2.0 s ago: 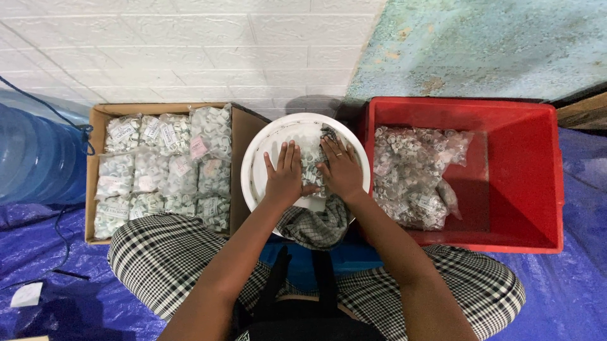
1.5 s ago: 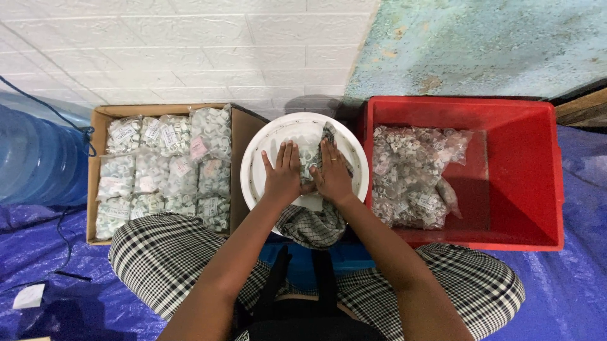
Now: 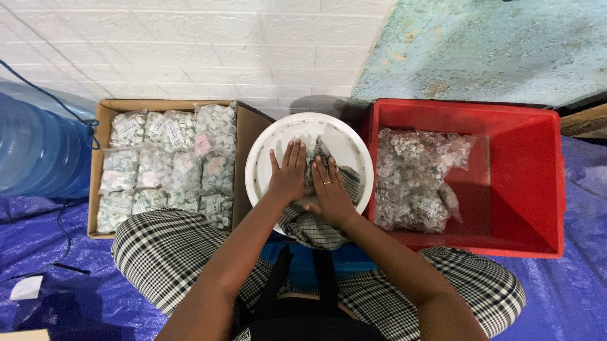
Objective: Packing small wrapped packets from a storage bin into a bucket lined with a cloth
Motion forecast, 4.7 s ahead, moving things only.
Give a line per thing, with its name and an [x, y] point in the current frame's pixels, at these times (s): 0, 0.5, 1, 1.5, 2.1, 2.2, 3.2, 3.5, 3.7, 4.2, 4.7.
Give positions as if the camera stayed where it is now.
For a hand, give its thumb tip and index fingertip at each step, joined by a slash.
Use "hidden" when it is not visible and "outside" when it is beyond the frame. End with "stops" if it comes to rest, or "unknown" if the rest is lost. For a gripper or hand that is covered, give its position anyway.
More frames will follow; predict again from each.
left hand: [309, 185]/[303, 144] [310, 159]/[304, 145] [312, 157]/[304, 143] [317, 155]/[304, 145] [317, 157]/[306, 145] [318, 162]/[305, 144] [300, 174]/[300, 142] [299, 166]/[300, 147] [292, 165]/[300, 147] [298, 163]/[303, 140] [294, 170]/[302, 144]
right hand: [299, 205]/[313, 163] [313, 193]/[314, 165] [316, 216]/[310, 198] [287, 201]/[292, 184] [311, 188]/[307, 181] [301, 204]/[296, 198] [316, 191]/[304, 182] [306, 170]/[301, 158] [305, 166]/[301, 158] [316, 152]/[312, 137] [311, 156]/[314, 139]

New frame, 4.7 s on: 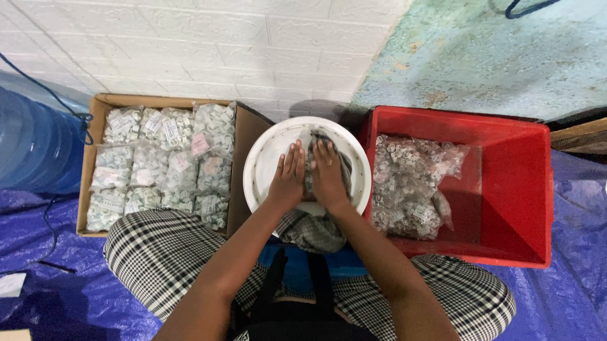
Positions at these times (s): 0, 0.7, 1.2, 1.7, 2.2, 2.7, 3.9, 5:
clear packet of small white clips: [307, 172] [311, 169] [309, 169] [314, 169] [317, 169] [315, 173] [318, 161] [309, 172]
left hand: [294, 175]/[303, 149] [320, 193]/[302, 151] [322, 191]/[303, 149] [325, 195]/[305, 148] [326, 192]/[308, 147] [316, 199]/[313, 149] [309, 163]/[317, 154] [310, 178]/[297, 155]
right hand: [312, 161]/[315, 144] [315, 176]/[328, 150] [310, 184]/[320, 153] [315, 188]/[330, 156] [323, 179]/[330, 150] [313, 194]/[319, 150] [325, 165]/[319, 141] [318, 180]/[304, 164]

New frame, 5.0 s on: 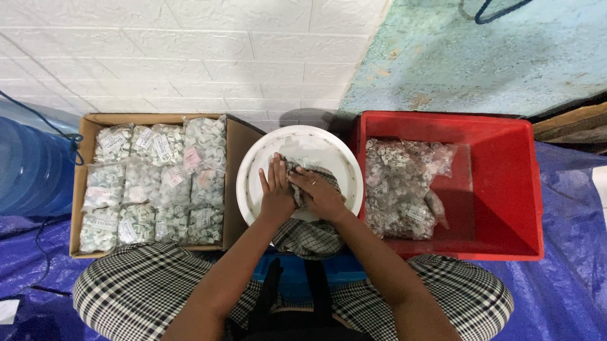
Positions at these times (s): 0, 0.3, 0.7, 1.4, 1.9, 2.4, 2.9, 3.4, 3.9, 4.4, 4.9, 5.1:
checkered cloth: [315, 225] [316, 225] [312, 221] [305, 207] [309, 212] [308, 216] [298, 223] [298, 220] [299, 220] [306, 216] stops
left hand: [298, 186]/[283, 164] [309, 192]/[289, 164] [288, 183]/[287, 166] [285, 190]/[292, 166] [287, 190]/[301, 171] [287, 188]/[288, 159] [299, 162]/[298, 158] [305, 168]/[297, 160] [306, 166]/[299, 160] [303, 186]/[291, 161] [309, 201]/[286, 157] [310, 199]/[289, 157]
right hand: [305, 188]/[290, 173] [309, 158]/[303, 148] [298, 161]/[291, 152] [292, 179]/[283, 169] [292, 177]/[284, 175] [303, 175]/[301, 152] [277, 213]/[272, 206] [286, 201]/[287, 190] [291, 205]/[289, 194] [303, 174]/[301, 160] [297, 182]/[297, 168] [304, 158]/[299, 147]

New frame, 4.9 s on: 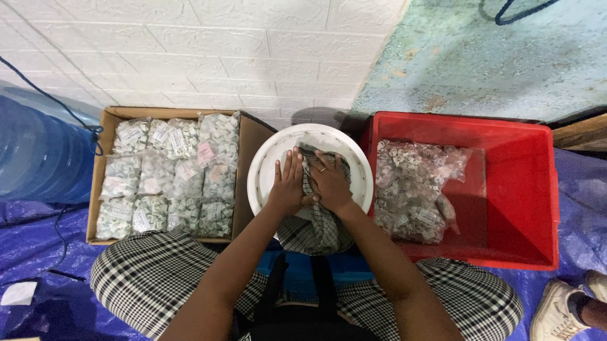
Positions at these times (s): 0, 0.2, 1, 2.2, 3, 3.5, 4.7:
checkered cloth: [319, 216] [320, 216] [324, 219] [443, 224] stops
clear packet of small white clips: [303, 174] [303, 172] [307, 178] [311, 185] [312, 158] [294, 175] [285, 197]
left hand: [321, 202]/[300, 156] [322, 199]/[302, 156] [318, 206]/[305, 156] [311, 206]/[316, 155] [307, 175]/[325, 129] [289, 190]/[305, 146] [278, 203]/[295, 173]
right hand: [310, 182]/[310, 167] [318, 158]/[313, 146] [323, 183]/[314, 162] [315, 210]/[316, 153] [324, 175]/[330, 123] [302, 187]/[306, 143] [300, 201]/[293, 174]

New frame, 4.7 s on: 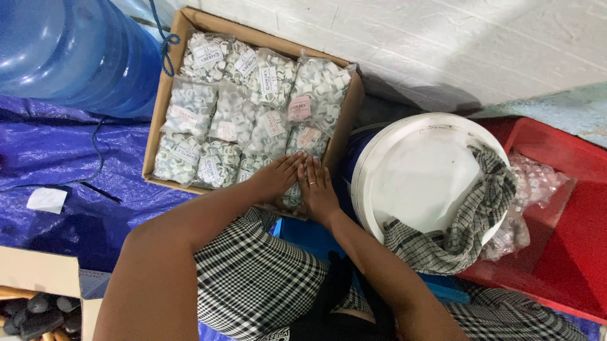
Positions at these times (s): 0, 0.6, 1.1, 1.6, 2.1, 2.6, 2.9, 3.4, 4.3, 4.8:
clear packet of small white clips: [294, 189] [282, 198] [221, 200] stops
clear packet of small white clips: hidden hidden hidden hidden hidden hidden [316, 174] [317, 165] [324, 185] [325, 191]
left hand: [281, 195]/[300, 165] [288, 204]/[301, 158] [290, 194]/[296, 155] [299, 199]/[296, 164] [272, 198]/[269, 164] [303, 178]/[288, 141] [327, 184]/[310, 154] [320, 182]/[298, 144] [326, 199]/[313, 163] [321, 208]/[315, 169]
right hand: [305, 193]/[298, 165] [295, 198]/[300, 160] [287, 192]/[297, 157] [292, 198]/[300, 158] [261, 197]/[273, 163] [295, 180]/[290, 135] [327, 188]/[315, 150] [324, 182]/[312, 145] [338, 203]/[318, 158] [332, 209]/[319, 164]

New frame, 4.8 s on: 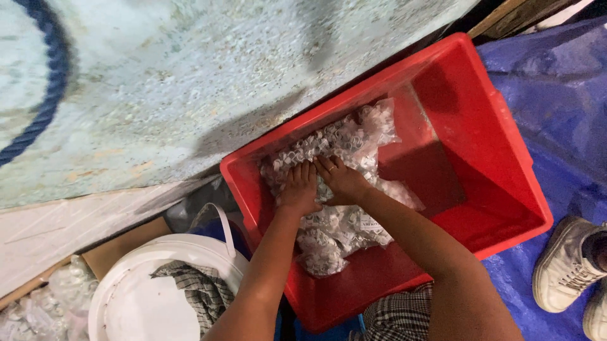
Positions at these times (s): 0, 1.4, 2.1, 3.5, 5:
checkered cloth: [203, 294] [203, 294] [203, 294] [331, 193] [321, 193]
clear packet of small white clips: [322, 188] [308, 156] [313, 158] [304, 169] hidden
left hand: [318, 205]/[312, 165] [294, 183]/[304, 142] [315, 180]/[305, 137] [299, 173]/[300, 148] [289, 183]/[301, 157]
right hand: [329, 205]/[316, 160] [302, 183]/[308, 137] [315, 156]/[323, 119] [310, 172]/[311, 152] [305, 168]/[297, 161]

